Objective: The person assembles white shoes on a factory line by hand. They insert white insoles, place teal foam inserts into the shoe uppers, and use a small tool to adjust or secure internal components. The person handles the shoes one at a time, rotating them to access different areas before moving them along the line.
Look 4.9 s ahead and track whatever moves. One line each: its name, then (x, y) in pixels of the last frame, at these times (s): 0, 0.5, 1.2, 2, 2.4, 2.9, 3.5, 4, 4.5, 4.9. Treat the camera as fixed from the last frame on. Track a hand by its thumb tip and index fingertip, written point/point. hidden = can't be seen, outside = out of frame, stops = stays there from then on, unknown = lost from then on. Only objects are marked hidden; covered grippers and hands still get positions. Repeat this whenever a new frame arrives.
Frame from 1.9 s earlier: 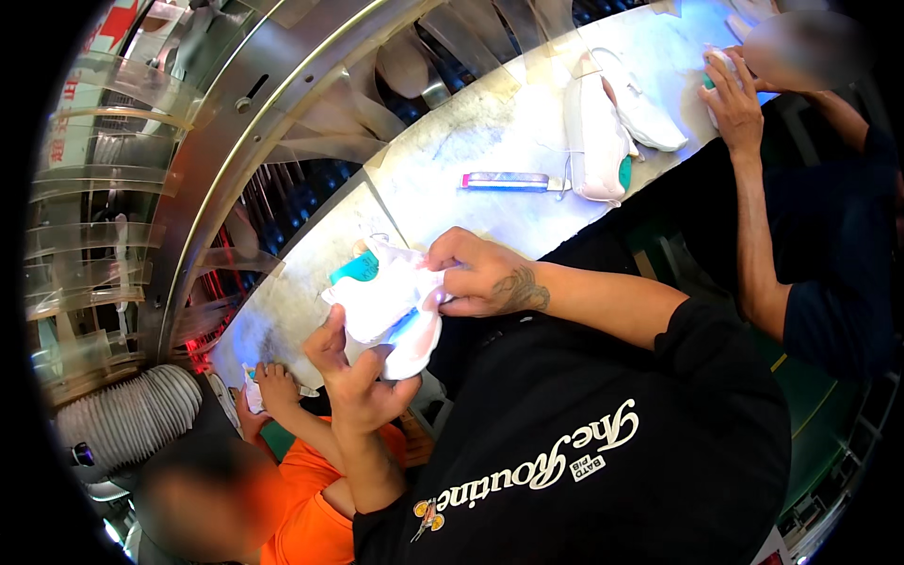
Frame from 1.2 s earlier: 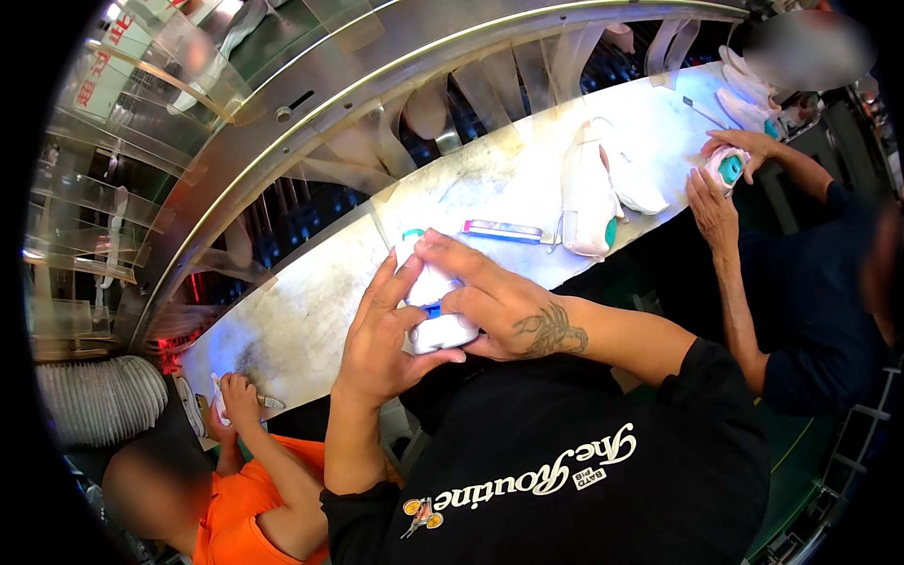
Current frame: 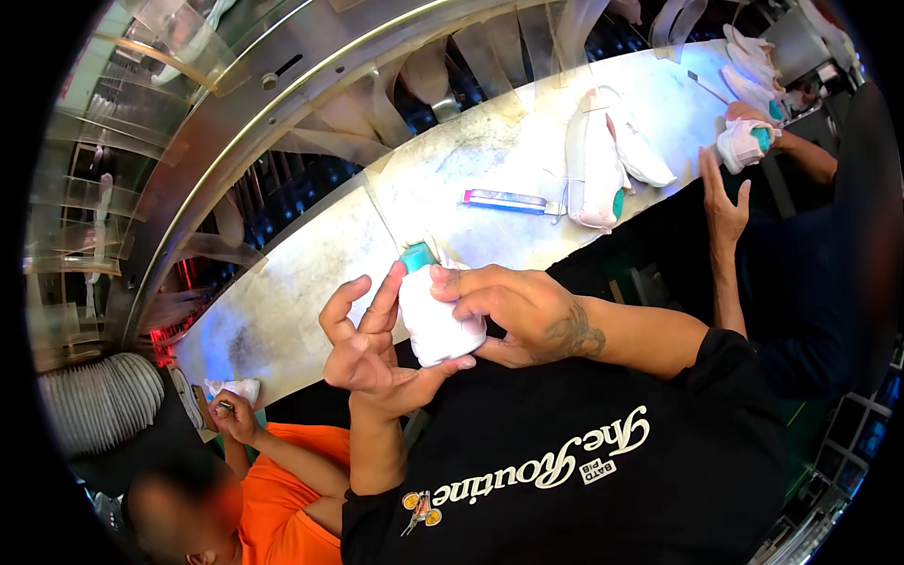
white and pink shoe with sole on a teal last: (439, 308) (439, 310) (463, 316) (398, 315) (412, 322) (398, 330) (379, 329) (378, 326) (382, 328) (388, 318)
left hand: (478, 364)/(407, 324) (469, 360)/(422, 291) (491, 359)/(462, 279) (440, 387)/(362, 306) (463, 403)/(392, 312) (430, 383)/(378, 332) (402, 367)/(362, 320) (394, 365)/(357, 319) (399, 367)/(363, 322) (407, 365)/(381, 318)
right hand: (459, 339)/(468, 310) (480, 354)/(482, 324) (486, 350)/(427, 250) (433, 368)/(408, 336) (439, 380)/(434, 348) (435, 351)/(420, 309) (417, 350)/(403, 325) (414, 352)/(399, 285) (409, 346)/(403, 282) (408, 347)/(409, 276)

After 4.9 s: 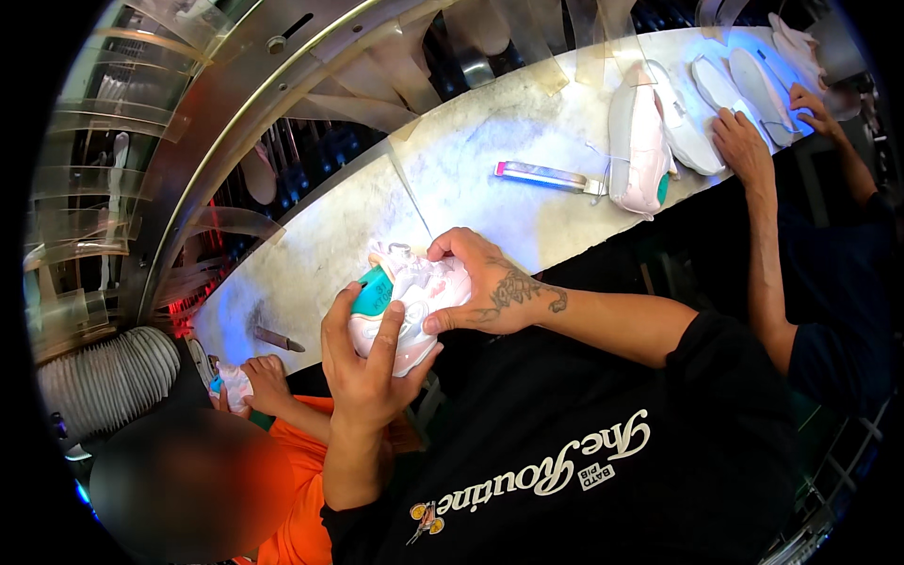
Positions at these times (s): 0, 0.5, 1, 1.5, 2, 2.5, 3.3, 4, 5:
white and pink shoe with sole on a teal last: (410, 301) (407, 283) (470, 232) (453, 234) (455, 236) (455, 239) (449, 242) (452, 243) (452, 254)
metal hand tool with a red end: (548, 178) (548, 178) (513, 179) (502, 187) (524, 205) (505, 188) (529, 196) (538, 188) (578, 143)
left hand: (428, 349)/(401, 303) (437, 330)/(393, 281) (448, 273)/(425, 214) (463, 275)/(425, 212) (472, 275)/(434, 212) (473, 276)/(438, 217) (506, 262)/(446, 206) (505, 246)/(445, 206) (487, 262)/(442, 228)
right hand: (429, 332)/(434, 254) (425, 308)/(426, 242) (520, 189)/(527, 170) (481, 145)/(496, 168) (512, 170)/(522, 193) (472, 159)/(493, 181) (503, 170)/(523, 187) (527, 148)/(528, 163) (536, 166)/(548, 170)

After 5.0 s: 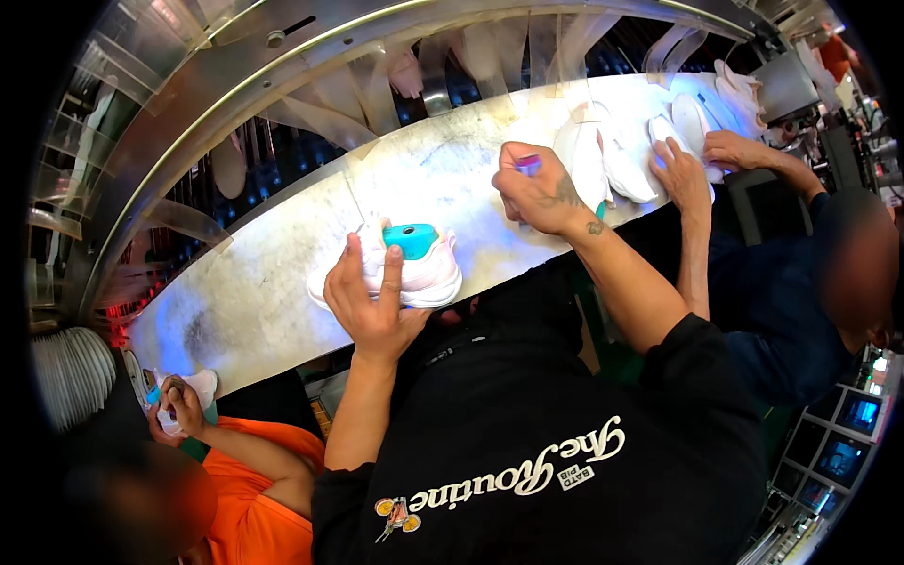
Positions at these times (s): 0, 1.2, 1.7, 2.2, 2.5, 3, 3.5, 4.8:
white and pink shoe with sole on a teal last: (400, 268) (391, 255) (392, 243) (384, 244) (391, 282) (395, 281) (404, 242) (403, 291)
metal hand tool with a red end: (524, 169) (470, 196) stops
left hand: (432, 279)/(394, 241) (394, 296)/(341, 240) (353, 259)/(336, 241) (302, 260)/(295, 246) (333, 254)/(326, 248) (338, 253)/(329, 248) (350, 218)/(342, 210) (374, 312)/(337, 288)
right hand: (484, 189)/(495, 192) (414, 285)/(414, 209) (403, 247)/(417, 181) (433, 291)/(425, 267) (439, 291)/(445, 277) (447, 295)/(426, 243) (436, 270)/(430, 207) (449, 295)/(448, 283)

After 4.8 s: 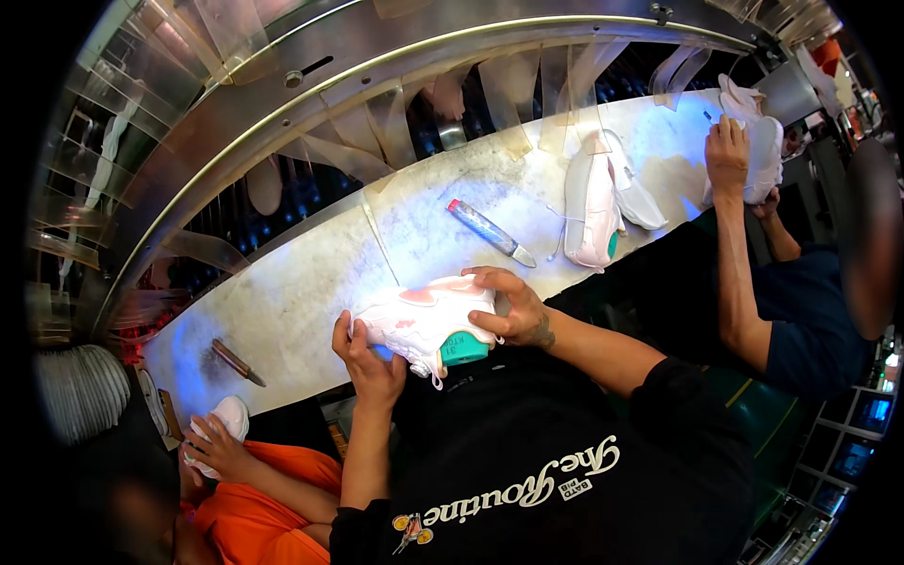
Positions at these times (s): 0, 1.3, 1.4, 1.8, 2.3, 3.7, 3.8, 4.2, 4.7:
white and pink shoe with sole on a teal last: (424, 322) (455, 251) (561, 119) hidden hidden hidden hidden hidden hidden
pale pink shoe upper on a teal last: hidden hidden hidden hidden hidden hidden hidden (385, 239) (340, 337)
left hand: (395, 342)/(360, 320) (408, 310)/(377, 271) (390, 305)/(354, 270) (392, 308)/(373, 285) (351, 118)/(354, 86) (468, 93)/(455, 73) (455, 95)/(443, 82) (340, 265)/(322, 224) (320, 319)/(276, 309)
right hand: (469, 326)/(469, 316) (496, 285)/(505, 234) (591, 189)/(596, 154) unknown

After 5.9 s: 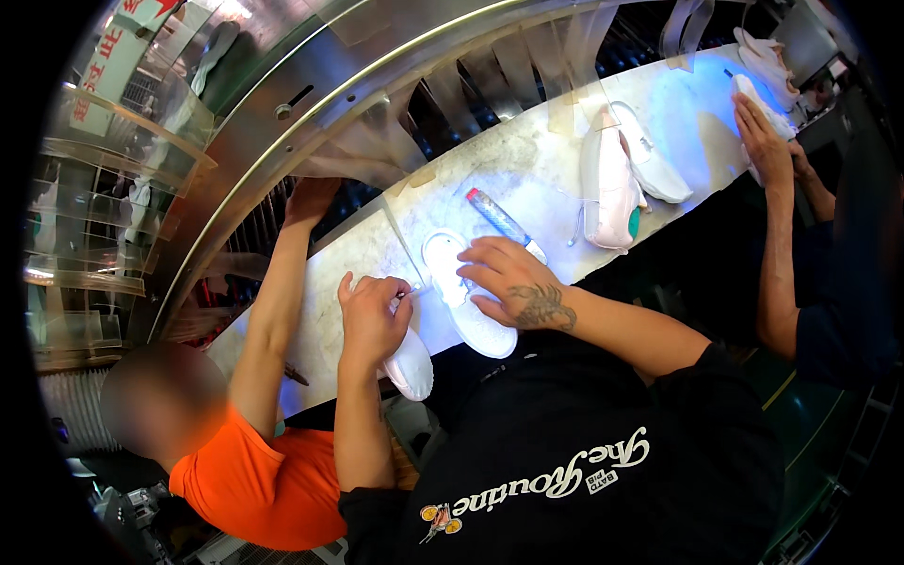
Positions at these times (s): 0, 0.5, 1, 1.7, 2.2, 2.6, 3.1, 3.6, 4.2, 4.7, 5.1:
white shoe sole: (468, 294) (461, 312) (462, 315) (464, 316) (467, 312) (465, 311) (458, 320) stops
left hand: (407, 299)/(406, 294) (427, 303)/(426, 296) (424, 299)/(422, 295) (431, 302)/(430, 298) (432, 299)/(428, 292) (422, 300)/(420, 292) (428, 310)/(426, 303) stops
right hand: (482, 300)/(464, 275) (452, 302)/(447, 293) (448, 299)/(443, 290) (450, 295)/(446, 289) (460, 306)/(448, 286) (466, 303)/(458, 292) (448, 304)/(447, 298) (453, 314)/(448, 302) (451, 313)/(451, 301) (453, 309)/(449, 300) (455, 306)/(448, 297)

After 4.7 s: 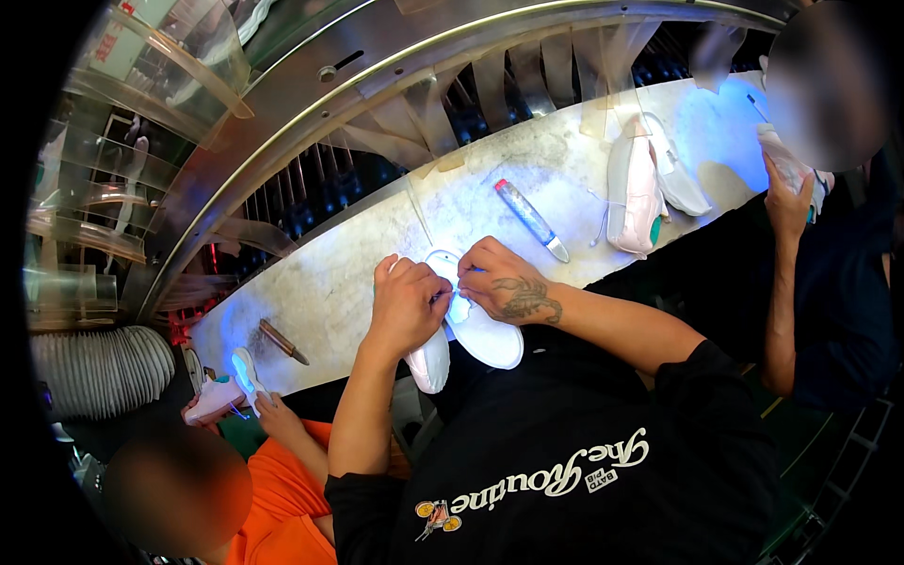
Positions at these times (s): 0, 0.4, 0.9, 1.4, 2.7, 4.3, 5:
pale pink shoe upper on a teal last: (425, 346) (426, 345) (411, 313) (459, 313) (497, 332) (494, 319) (508, 304)
white shoe sole: (476, 312) (479, 309) (473, 305) (477, 393) (538, 381) (519, 373) (546, 342)
left hand: (446, 297)/(446, 293) (446, 298)/(446, 293) (444, 343)/(405, 331) (445, 367)/(427, 333) (511, 398)/(486, 390) (520, 386)/(504, 382) (546, 363)/(511, 359)
right hand: (468, 297)/(465, 288) (471, 294)/(465, 284) (507, 328)/(491, 295) (494, 393)/(475, 378) (521, 394)/(531, 381) (518, 397)/(502, 345) (552, 367)/(535, 313)

